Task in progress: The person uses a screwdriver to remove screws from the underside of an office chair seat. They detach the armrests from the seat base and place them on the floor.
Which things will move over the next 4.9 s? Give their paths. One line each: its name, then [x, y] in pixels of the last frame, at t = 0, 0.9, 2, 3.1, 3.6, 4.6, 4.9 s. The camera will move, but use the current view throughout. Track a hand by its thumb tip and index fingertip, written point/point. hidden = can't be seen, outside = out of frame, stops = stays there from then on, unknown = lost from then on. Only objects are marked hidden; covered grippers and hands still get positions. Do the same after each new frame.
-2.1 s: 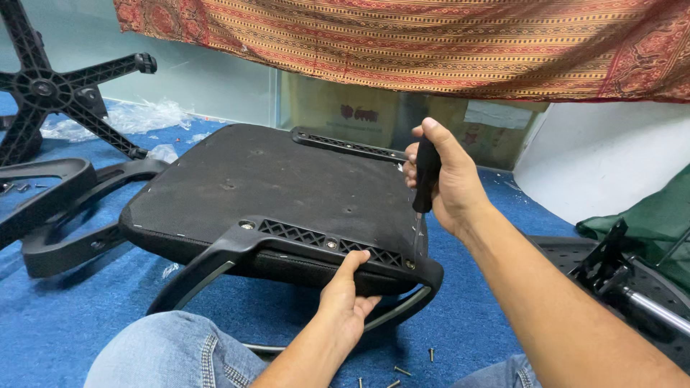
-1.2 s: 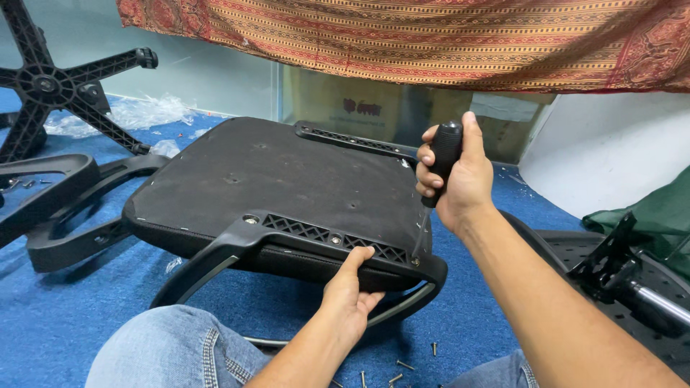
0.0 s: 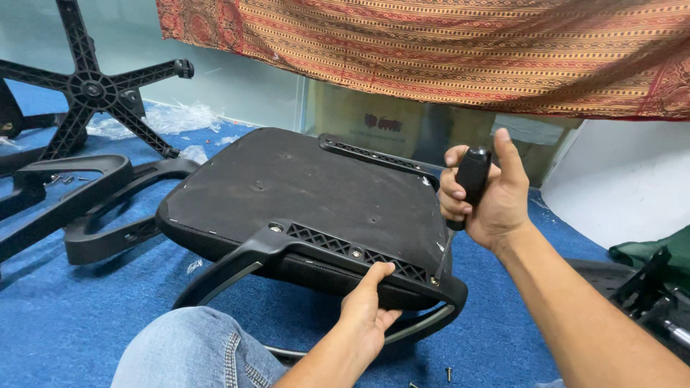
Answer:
right hand: [508, 133]/[458, 168] [516, 144]/[472, 161] [511, 141]/[479, 156] [521, 136]/[474, 153] [521, 137]/[476, 155] [502, 138]/[471, 154] [485, 138]/[451, 169]

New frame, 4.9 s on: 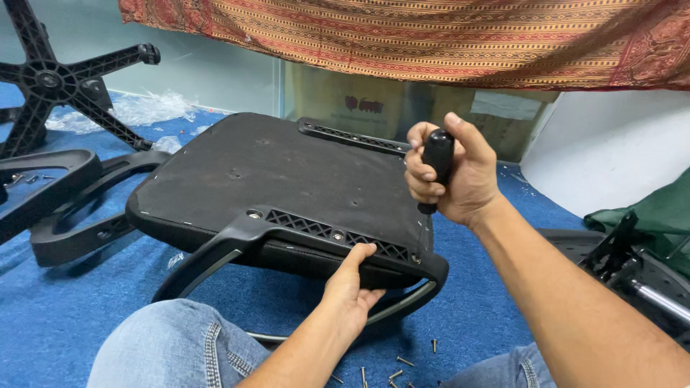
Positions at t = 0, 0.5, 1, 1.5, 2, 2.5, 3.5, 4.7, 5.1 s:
black-handled screwdriver: [429, 196] [436, 194] [442, 192] [430, 188] [437, 192] [438, 198] [437, 190] [442, 191] [427, 191]
right hand: [455, 113]/[423, 147] [457, 108]/[432, 144] [479, 113]/[451, 135] [458, 111]/[433, 133] [471, 109]/[437, 128] [460, 114]/[436, 155] [466, 115]/[442, 130] [477, 113]/[447, 138] [452, 109]/[421, 144]

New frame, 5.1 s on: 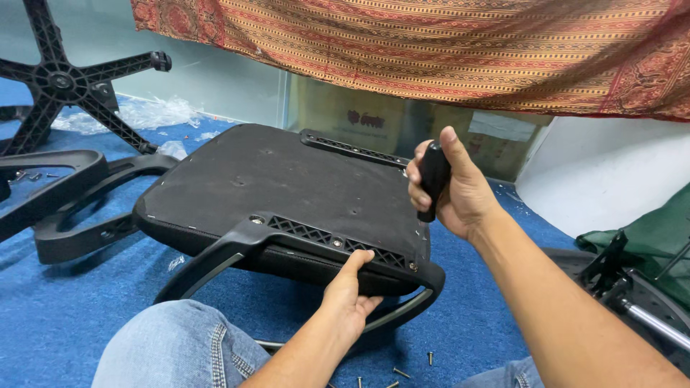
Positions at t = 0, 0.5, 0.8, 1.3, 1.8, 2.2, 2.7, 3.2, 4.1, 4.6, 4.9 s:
right hand: [454, 126]/[423, 158] [463, 128]/[421, 165] [455, 125]/[422, 151] [476, 127]/[439, 153] [486, 126]/[446, 151] [474, 129]/[446, 155] [458, 127]/[427, 160] [455, 132]/[435, 154] [459, 124]/[429, 153] [465, 121]/[420, 169] [456, 124]/[430, 148]

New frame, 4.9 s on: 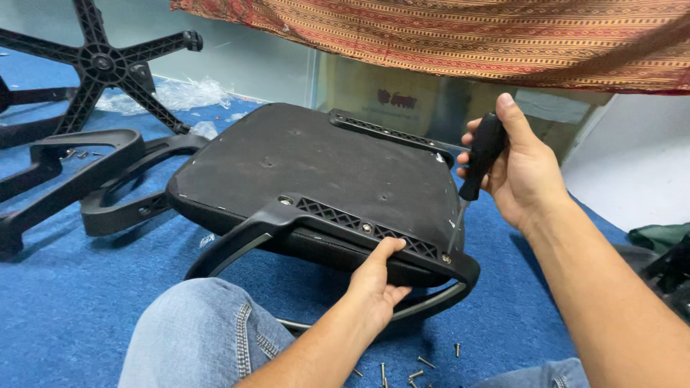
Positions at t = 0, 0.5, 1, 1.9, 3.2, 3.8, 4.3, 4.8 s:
black-handled screwdriver: [471, 185] [477, 189] [463, 185] [476, 184] [489, 194] [475, 192] [469, 186] [465, 192]
right hand: [511, 100]/[475, 128] [514, 100]/[478, 141] [485, 99]/[456, 124] [509, 101]/[482, 128] [545, 104]/[507, 154] [511, 101]/[480, 144] [501, 97]/[469, 127] [473, 109]/[459, 143]

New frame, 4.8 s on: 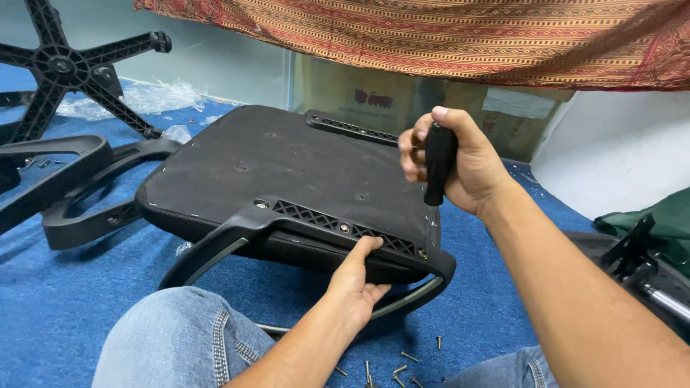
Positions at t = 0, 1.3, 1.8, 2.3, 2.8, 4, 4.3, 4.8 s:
right hand: [439, 109]/[428, 141] [474, 90]/[441, 144] [467, 103]/[446, 136] [453, 99]/[428, 131] [450, 95]/[426, 133] [476, 99]/[446, 120] [453, 99]/[441, 127] [465, 105]/[439, 132]

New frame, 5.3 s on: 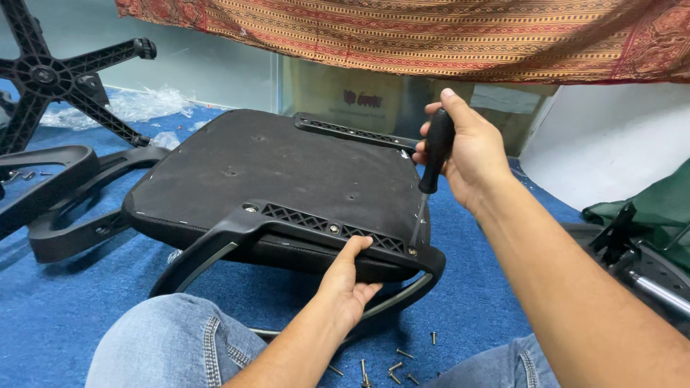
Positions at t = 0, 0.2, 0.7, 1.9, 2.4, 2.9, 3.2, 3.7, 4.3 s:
black-handled screwdriver: [430, 179] [419, 181] [432, 181] [421, 178] [413, 182] [434, 177] [435, 185] [435, 180] [428, 181]
right hand: [449, 92]/[430, 112] [423, 90]/[405, 125] [456, 97]/[433, 119] [443, 92]/[418, 126] [414, 94]/[399, 140] [467, 92]/[437, 121] [466, 87]/[429, 138] [484, 84]/[446, 108] [446, 107]/[425, 123]

